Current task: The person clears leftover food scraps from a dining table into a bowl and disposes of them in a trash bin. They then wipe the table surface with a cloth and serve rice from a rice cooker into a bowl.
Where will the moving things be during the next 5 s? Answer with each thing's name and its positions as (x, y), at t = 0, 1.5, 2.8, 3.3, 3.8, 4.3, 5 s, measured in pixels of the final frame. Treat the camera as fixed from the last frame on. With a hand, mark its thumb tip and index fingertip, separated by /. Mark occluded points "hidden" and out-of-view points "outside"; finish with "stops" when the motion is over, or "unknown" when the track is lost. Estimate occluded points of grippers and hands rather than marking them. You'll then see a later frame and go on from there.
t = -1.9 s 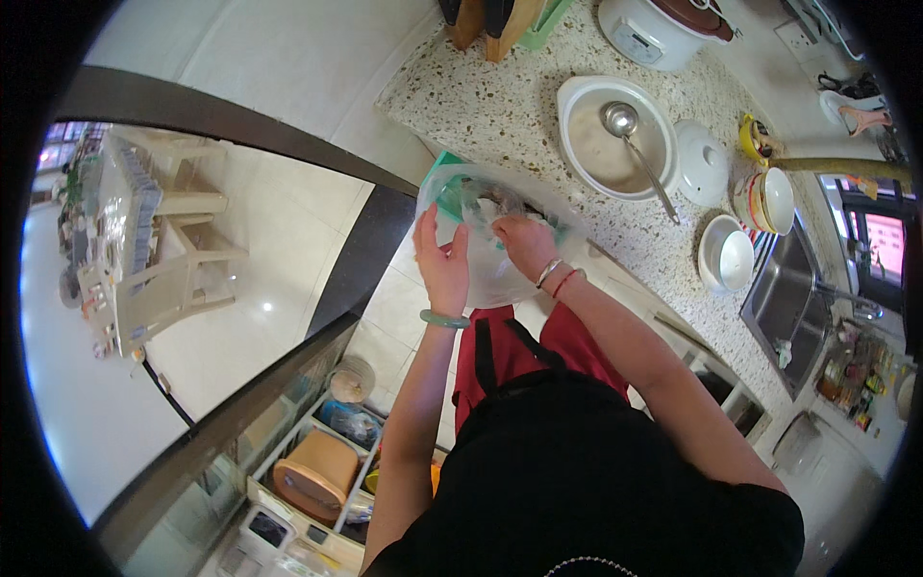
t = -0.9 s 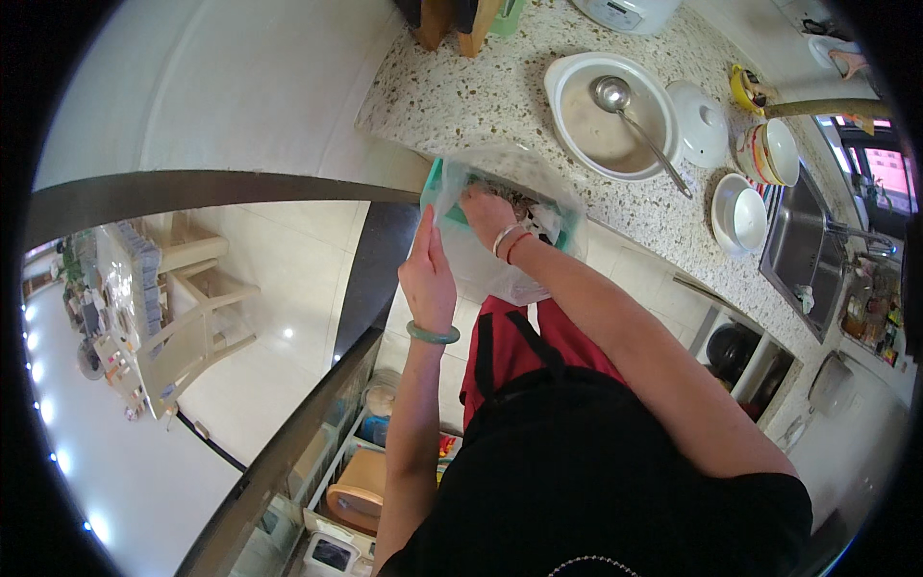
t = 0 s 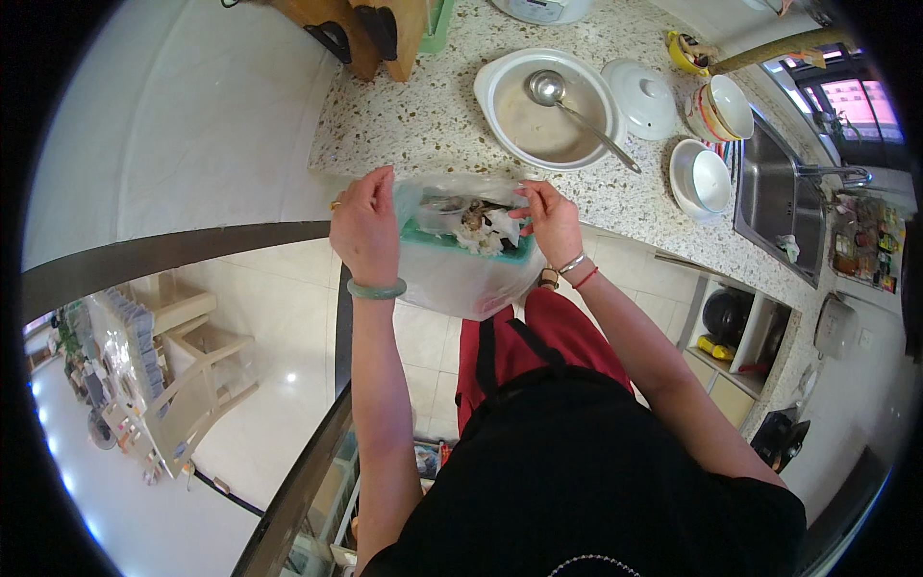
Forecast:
white dishcloth: (787, 247) (787, 247) (766, 198) (777, 234) (758, 244) (749, 214) (778, 234)
left hand: (395, 178)/(391, 176) (792, 239)/(772, 232) (772, 198)/(758, 191) (780, 231)/(771, 223) (758, 244)/(755, 237) (736, 210)/(728, 199) (787, 200)/(784, 202)
right hand: (529, 192)/(524, 181) (790, 249)/(791, 238) (771, 205)/(777, 196) (783, 240)/(785, 230) (759, 248)/(763, 240) (769, 223)/(767, 216) (790, 209)/(781, 211)

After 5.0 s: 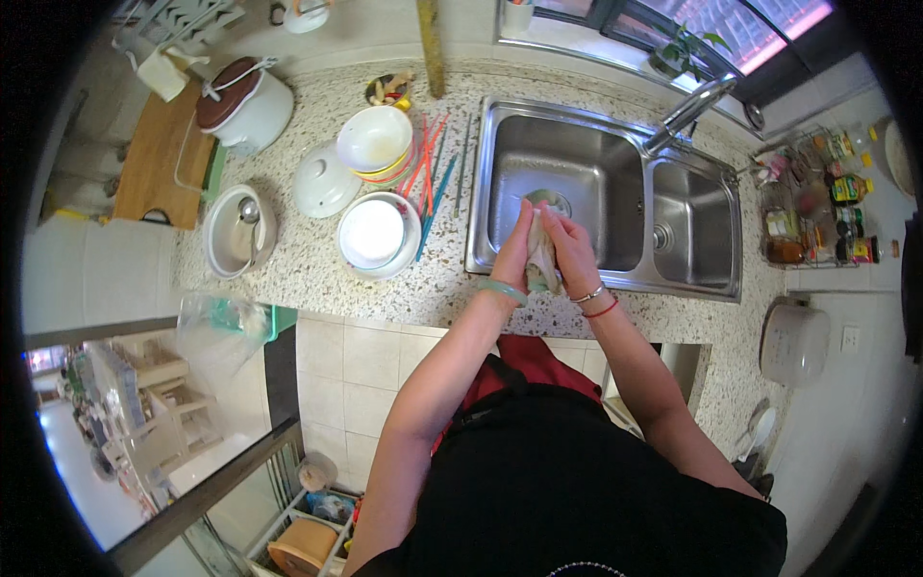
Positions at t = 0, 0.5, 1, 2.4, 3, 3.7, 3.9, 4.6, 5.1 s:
white dishcloth: (541, 257) (423, 249) (225, 407) (137, 403) (118, 370) (114, 377) (114, 373) (107, 365) (103, 371)
left hand: (525, 202)/(551, 205) (419, 243)/(416, 219) (230, 378)/(242, 355) (148, 406)/(152, 397) (126, 377)/(131, 369) (119, 375)/(126, 374) (119, 371)/(126, 371) (111, 359)/(115, 362) (108, 363)/(109, 368)
right hand: (543, 213)/(536, 222) (445, 272)/(436, 240) (240, 388)/(229, 368) (147, 393)/(148, 393) (129, 357)/(134, 357) (126, 371)/(126, 371) (126, 368)/(127, 368) (117, 360)/(116, 360) (113, 363)/(111, 367)

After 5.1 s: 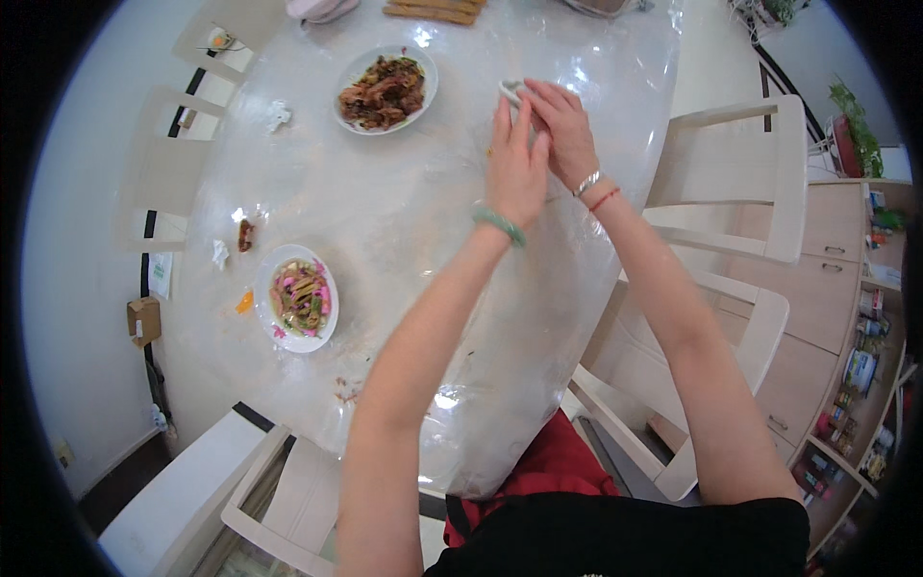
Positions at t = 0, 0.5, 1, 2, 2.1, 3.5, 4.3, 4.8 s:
white dishcloth: (512, 95) (509, 111) (453, 267) (466, 77) (465, 76) (427, 305) (328, 105) (303, 43)
left hand: (542, 136)/(520, 98) (536, 128)/(536, 107) (483, 300)/(478, 267) (505, 92)/(495, 74) (505, 91)/(494, 73) (487, 340)/(456, 299) (304, 87)/(296, 70) (253, 81)/(257, 73)
right hand: (533, 122)/(521, 96) (527, 140)/(518, 125) (471, 299)/(462, 273) (470, 110)/(473, 78) (471, 109)/(474, 77) (448, 339)/(435, 316) (290, 111)/(279, 90) (309, 52)/(305, 49)

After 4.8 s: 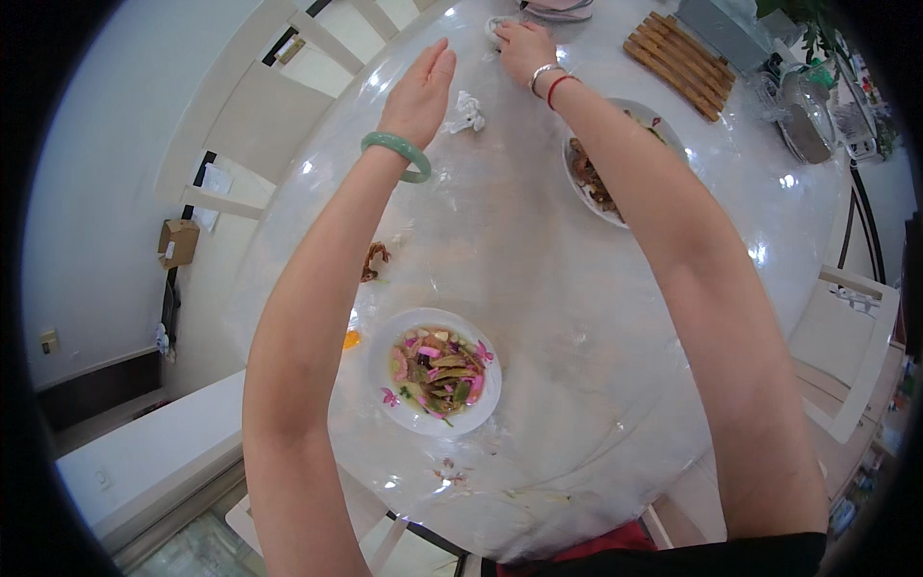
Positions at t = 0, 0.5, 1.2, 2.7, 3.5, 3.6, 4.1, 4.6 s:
white dishcloth: (498, 29) (457, 107) (522, 342) (451, 255) (492, 432) (473, 410) (425, 180) (364, 250)
floral plate of vegetables: (437, 371) (437, 371) (437, 371) (447, 349) (426, 413) (419, 415) (402, 414) (401, 416)
crumpled white tissue: (464, 113) (481, 160) hidden (495, 302) (511, 469) stops
brown bone scrap: (375, 261) (375, 261) (375, 261) (375, 261) (375, 261) (375, 261) (375, 261) (375, 290)
left hand: (451, 51)/(446, 41) (468, 120)/(470, 120) (552, 392)/(537, 376) (382, 369)/(381, 356) (372, 443)/(367, 435) (369, 446)/(364, 438) (357, 451)/(352, 442) (356, 455)/(349, 445)
right hand: (504, 44)/(495, 37) (478, 126)/(460, 121) (536, 377)/(526, 361) (474, 274)/(454, 260) (507, 434)/(487, 431) (497, 418)/(476, 415) (432, 198)/(419, 168) (393, 251)/(372, 251)

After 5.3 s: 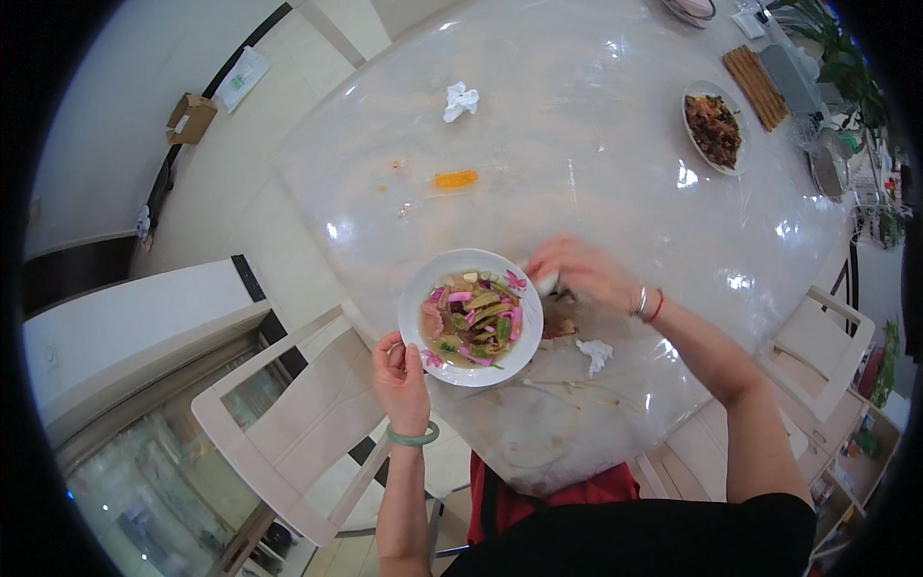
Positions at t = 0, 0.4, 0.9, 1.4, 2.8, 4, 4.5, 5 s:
white dishcloth: (548, 278) (488, 62) (439, 140) (505, 259) hidden (527, 185) (536, 350) (617, 264)
floral plate of vegetables: (470, 317) (470, 321) (468, 326) (470, 332) (479, 345) (461, 338) (452, 317) (448, 310)
crumpled white tissue: (460, 101) (460, 101) (461, 169) hidden hidden (528, 409) stops
small orange packet: (456, 179) (456, 179) (472, 182) hidden hidden (518, 414) stops
left hand: (411, 347)/(403, 333) (413, 351)/(403, 337) (412, 357)/(402, 345) (414, 363)/(404, 350) (419, 368)/(409, 354) (409, 365)/(400, 353) (411, 355)/(402, 346) (408, 351)/(400, 340)
right hand: (563, 271)/(537, 267) (497, 72)/(484, 55) (467, 140)/(445, 143) (533, 272)/(515, 279) (521, 311)/(501, 309) (555, 208)/(518, 194) (558, 356)/(533, 357) (634, 293)/(612, 266)

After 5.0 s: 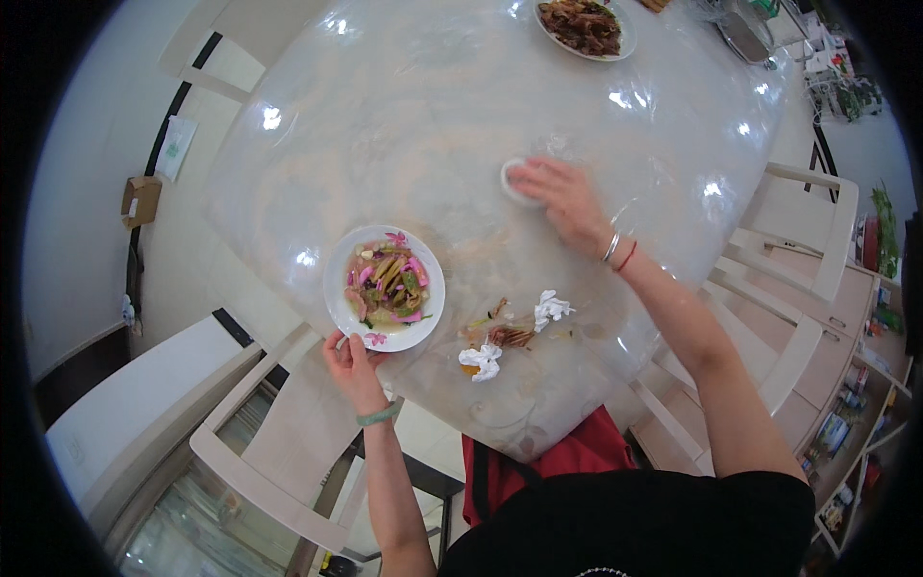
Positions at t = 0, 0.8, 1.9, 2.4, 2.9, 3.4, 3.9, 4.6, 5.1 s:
white dishcloth: (519, 182) (539, 288) (517, 288) (600, 238) (566, 259) (675, 274) (521, 322) (538, 344) (538, 344)
plate of braised meat: (584, 26) (578, 23) (539, 110) stops
crumpled white tissue: (551, 309) (551, 309) (551, 309) (551, 309) (551, 309) (551, 309) (502, 341) (502, 347) hidden
crumpled white tissue: (480, 361) (480, 361) (480, 361) (480, 361) (480, 361) (480, 361) (480, 361) (472, 349) (469, 344)
brown bone scrap: (511, 336) (511, 336) (511, 336) (511, 336) (511, 336) (511, 336) (490, 348) (488, 348) (479, 341)
left hand: (352, 336)/(344, 329) (524, 121)/(515, 109) (479, 291)/(467, 260) (540, 288)/(532, 249) (571, 302)/(572, 260) (591, 359)/(596, 321) (486, 391)/(481, 360) (472, 388)/(449, 354) (462, 364)/(453, 334)
right hand: (556, 208)/(519, 188) (595, 61)/(577, 62) (532, 274)/(523, 248) (612, 243)/(598, 220) (563, 295)/(558, 265) (661, 292)/(673, 265) (523, 326)/(528, 297) (530, 352)/(514, 318) (493, 349)/(478, 328)

